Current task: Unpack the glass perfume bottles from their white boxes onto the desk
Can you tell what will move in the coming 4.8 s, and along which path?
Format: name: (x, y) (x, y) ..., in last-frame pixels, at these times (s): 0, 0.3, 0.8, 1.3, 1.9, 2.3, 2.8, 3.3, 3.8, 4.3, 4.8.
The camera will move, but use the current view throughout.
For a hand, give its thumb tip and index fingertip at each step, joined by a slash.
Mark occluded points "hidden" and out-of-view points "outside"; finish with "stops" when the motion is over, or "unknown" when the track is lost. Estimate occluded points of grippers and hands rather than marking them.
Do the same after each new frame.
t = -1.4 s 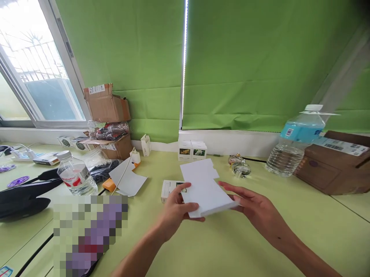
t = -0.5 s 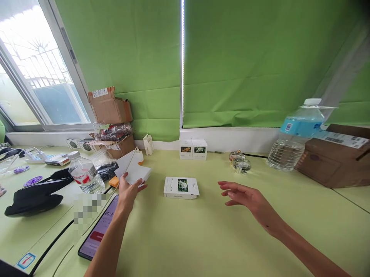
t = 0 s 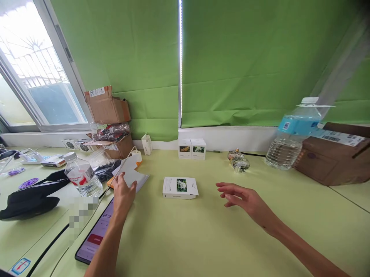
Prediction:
white perfume box with green floral picture: (180, 187) (180, 187) (180, 187) (187, 186) (191, 191) (187, 189) (190, 202) (165, 168) (152, 149) (152, 146) (152, 146)
left hand: (135, 181)/(125, 172) (134, 183)/(125, 174) (138, 179)/(132, 174) (180, 205)/(176, 182) (182, 205)/(179, 191) (186, 198)/(180, 181) (197, 218)/(194, 191) (154, 178)/(160, 187) (156, 178)/(162, 188) (160, 177)/(165, 188) (161, 177)/(166, 187)
right hand: (226, 193)/(219, 192) (225, 195)/(219, 195) (225, 196)/(218, 196) (219, 205)/(211, 199) (215, 214)/(204, 204) (211, 220)/(201, 199) (198, 224)/(197, 193) (168, 182)/(171, 165) (153, 157)/(156, 152) (155, 156)/(157, 154) (159, 160)/(160, 158)

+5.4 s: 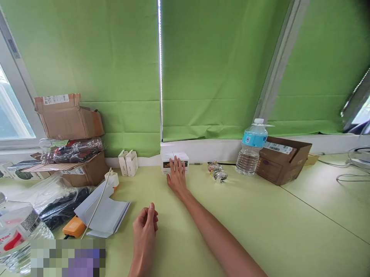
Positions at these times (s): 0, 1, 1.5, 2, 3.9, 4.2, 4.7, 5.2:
white perfume box with yellow floral picture: (168, 165) (168, 174) (173, 194) (194, 243) (197, 242) (193, 237) (211, 248) (202, 240)
left hand: (157, 204)/(157, 218) (159, 206)/(158, 218) (160, 211)/(158, 221) (184, 232)/(185, 214) (208, 257)/(190, 223) (206, 256)/(177, 220) (206, 254)/(204, 236) (191, 243)/(192, 222)
right hand: (169, 174)/(171, 159) (173, 179)/(168, 173) (179, 203)/(172, 195) (206, 256)/(193, 236) (221, 238)/(211, 242) (214, 244)/(203, 234) (220, 216)/(210, 211) (220, 233)/(209, 215)

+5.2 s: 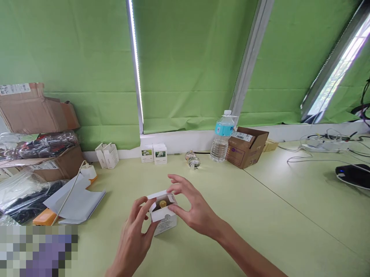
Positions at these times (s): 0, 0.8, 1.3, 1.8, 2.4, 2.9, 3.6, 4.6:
white perfume box with yellow floral picture: (164, 215) (160, 215) (156, 211) (162, 210) (163, 210) (162, 208) (146, 197) (155, 183)
round glass perfume bottle: hidden hidden hidden hidden hidden (170, 207) (178, 189) (176, 205)
gold perfume cap: (163, 204) (163, 204) (163, 204) (171, 205) (179, 206) (178, 207) (192, 187) (185, 201)
left hand: (153, 218)/(154, 202) (155, 219)/(144, 206) (155, 218)/(156, 210) (147, 220)/(153, 209) (148, 221)/(153, 210) (148, 219)/(154, 204) (140, 205)/(137, 197) (178, 222)/(170, 202)
right hand: (172, 207)/(165, 194) (175, 203)/(166, 204) (172, 202)/(165, 201) (169, 216)/(163, 214) (167, 216)/(163, 216) (169, 214)/(167, 216) (189, 188)/(191, 195) (185, 202)/(186, 206)

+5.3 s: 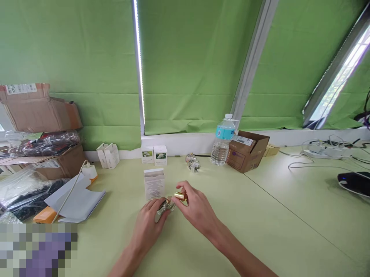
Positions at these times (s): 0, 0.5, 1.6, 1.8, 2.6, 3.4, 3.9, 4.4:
round glass perfume bottle: (164, 208) (163, 206) (162, 208) (162, 209) (165, 207) (165, 207) (165, 203) (197, 176)
gold perfume cap: (180, 197) (180, 202) (178, 207) stops
small gold bottle stopper: (168, 200) (164, 196) (165, 197) (170, 196) (184, 195) (183, 196) (186, 199) (189, 203)
left hand: (167, 210)/(169, 201) (162, 208)/(163, 199) (164, 208)/(165, 198) (165, 210)/(167, 200) (164, 210)/(166, 200) (163, 211)/(165, 201) (164, 208)/(163, 196) (164, 207)/(163, 207)
right hand: (177, 197)/(175, 191) (182, 207)/(178, 202) (171, 202)/(161, 190) (170, 200)/(161, 196) (185, 192)/(185, 195) (187, 196)/(183, 198) (172, 210)/(168, 197) (200, 179)/(200, 174)

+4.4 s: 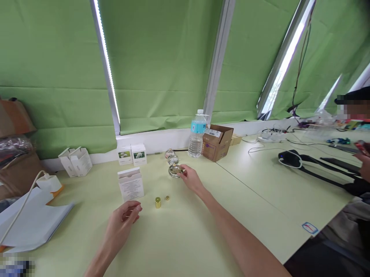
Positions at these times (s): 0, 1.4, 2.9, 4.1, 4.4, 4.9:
white perfume box with yellow floral picture: (131, 185) (131, 185) (131, 185) (131, 185) (131, 185) (135, 195)
gold perfume cap: (158, 202) (158, 202) (174, 173) stops
small gold bottle stopper: (167, 198) (167, 198) (167, 198) (178, 171) stops
left hand: (141, 207)/(141, 207) (143, 209)/(143, 210) (143, 211)/(143, 211) (139, 205)/(137, 206) (129, 198)/(116, 189) (132, 200)/(135, 195)
right hand: (178, 173)/(178, 168) (185, 163)/(184, 161) (175, 176)/(174, 181) (178, 171)/(177, 173) (161, 179)/(158, 175) (144, 194)/(147, 171)

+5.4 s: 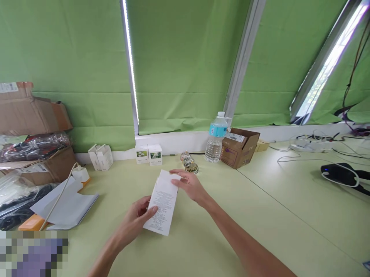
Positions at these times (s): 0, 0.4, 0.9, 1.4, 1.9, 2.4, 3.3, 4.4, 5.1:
white perfume box with yellow floral picture: (160, 212) (167, 204) (161, 208) (158, 211) stops
white folded cardboard insert: (168, 182) (175, 176) (186, 170) (171, 184) (168, 185) (160, 183) (142, 187) (69, 194) (69, 201)
left hand: (159, 207)/(164, 198) (159, 207)/(163, 201) (152, 204)/(151, 203) (159, 216)/(161, 206) (158, 214)/(166, 210) (151, 200)/(150, 187) (139, 199)/(127, 180) (60, 208)/(47, 200) (70, 215)/(54, 205)
right hand: (174, 180)/(170, 181) (180, 172)/(177, 174) (199, 161)/(196, 164) (182, 169)/(178, 171) (180, 170)/(174, 172) (175, 175)/(167, 171) (166, 186)/(162, 180) (166, 187)/(164, 188) (167, 187)/(165, 189)

